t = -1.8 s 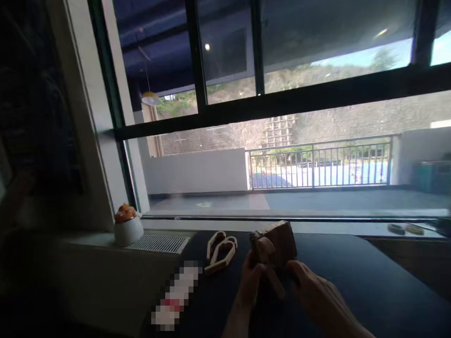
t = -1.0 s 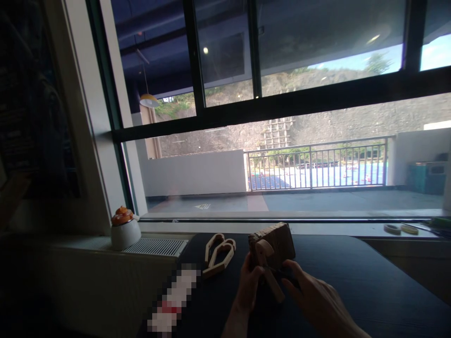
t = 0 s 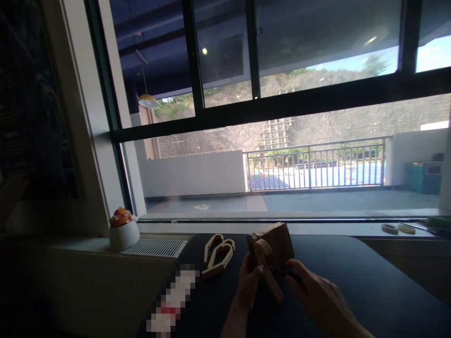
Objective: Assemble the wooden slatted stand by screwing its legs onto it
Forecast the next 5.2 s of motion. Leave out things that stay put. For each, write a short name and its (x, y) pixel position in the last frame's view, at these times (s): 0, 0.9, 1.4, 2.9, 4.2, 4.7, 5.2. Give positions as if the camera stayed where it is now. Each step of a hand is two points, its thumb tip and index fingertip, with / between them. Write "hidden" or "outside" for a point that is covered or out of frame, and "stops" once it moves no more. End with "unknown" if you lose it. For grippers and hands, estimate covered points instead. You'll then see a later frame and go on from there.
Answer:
dark-handled screwdriver: (285, 270) (284, 272) (284, 273) (278, 273) (276, 272) (273, 270) (280, 280)
right hand: (293, 277)/(286, 266) (294, 278)/(289, 278) (291, 277)/(291, 286) (292, 284)/(283, 288) (279, 268)/(285, 287) (288, 281)/(275, 275) (286, 282)/(287, 298)

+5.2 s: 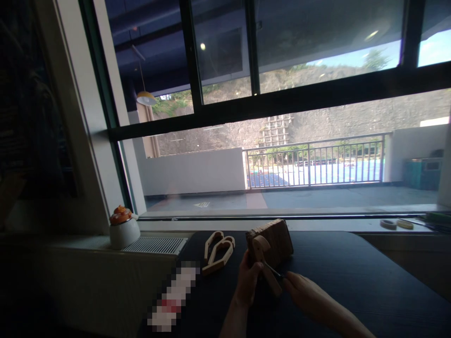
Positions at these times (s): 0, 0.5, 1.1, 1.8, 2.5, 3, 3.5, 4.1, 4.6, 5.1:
dark-handled screwdriver: (279, 275) (279, 278) (278, 281) (275, 280) (285, 274) (278, 267) (278, 265) (274, 264) (277, 267) (281, 266)
right hand: (285, 277)/(287, 292) (276, 280)/(277, 275) (278, 284)/(274, 272) (275, 286)/(270, 272) (290, 283)/(281, 270) (285, 271)/(276, 266) (285, 269)/(277, 269) (287, 273)/(276, 270) (280, 267)/(280, 278) (294, 281)/(275, 260)

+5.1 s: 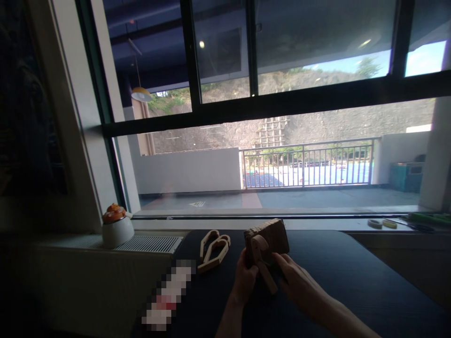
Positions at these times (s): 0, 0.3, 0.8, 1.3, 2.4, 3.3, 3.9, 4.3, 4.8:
right hand: (287, 279)/(270, 258) (291, 274)/(275, 271) (278, 260)/(281, 275) (287, 270)/(277, 272) (278, 268)/(279, 272) (280, 268)/(280, 271) (289, 274)/(279, 276) (280, 268)/(281, 269) (288, 269)/(278, 274)

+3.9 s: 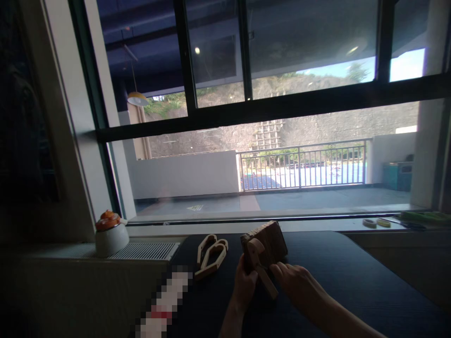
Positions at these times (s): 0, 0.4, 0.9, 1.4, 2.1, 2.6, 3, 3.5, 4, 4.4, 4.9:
right hand: (287, 277)/(276, 279) (277, 271)/(278, 272) (285, 272)/(275, 277) (281, 279)/(280, 279) (274, 267)/(277, 272) (287, 272)/(277, 276) (280, 274)/(278, 277) (274, 272)/(274, 276) (279, 272)/(272, 277) (274, 270)/(278, 280) (278, 276)/(274, 278)

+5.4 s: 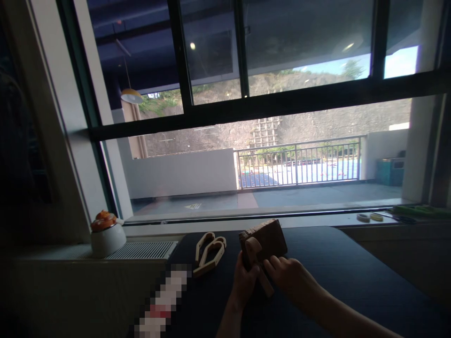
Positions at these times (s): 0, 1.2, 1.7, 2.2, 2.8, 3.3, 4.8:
dark-handled screwdriver: (265, 264) (269, 266) (265, 265) (270, 269) (265, 270) (274, 266) (267, 267)
left hand: (258, 266)/(252, 251) (258, 265)/(252, 250) (258, 265)/(252, 251) (257, 265)/(251, 249) (257, 265)/(252, 251) (258, 265)/(252, 250) (263, 267)/(243, 242)
right hand: (279, 270)/(271, 273) (272, 265)/(273, 273) (282, 273)/(272, 277) (275, 270)/(276, 276) (279, 277)/(270, 282) (280, 271)/(273, 260) (271, 268)/(272, 271)

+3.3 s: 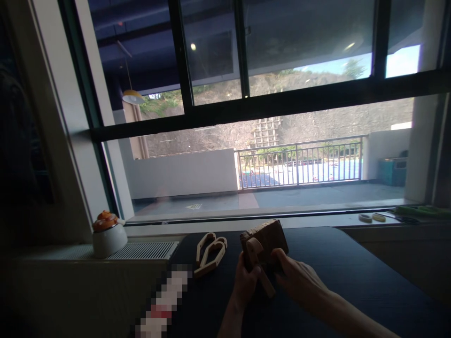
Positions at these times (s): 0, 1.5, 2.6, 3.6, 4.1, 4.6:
dark-handled screwdriver: (275, 267) (268, 268) (262, 269) (265, 273) (262, 271) (266, 271)
left hand: (258, 266)/(252, 250) (264, 268)/(244, 243) unknown
right hand: (281, 272)/(274, 261) (272, 269)/(273, 272) (273, 277)/(265, 277) (270, 278)/(270, 281) (277, 281)/(268, 285) (273, 276)/(267, 274)

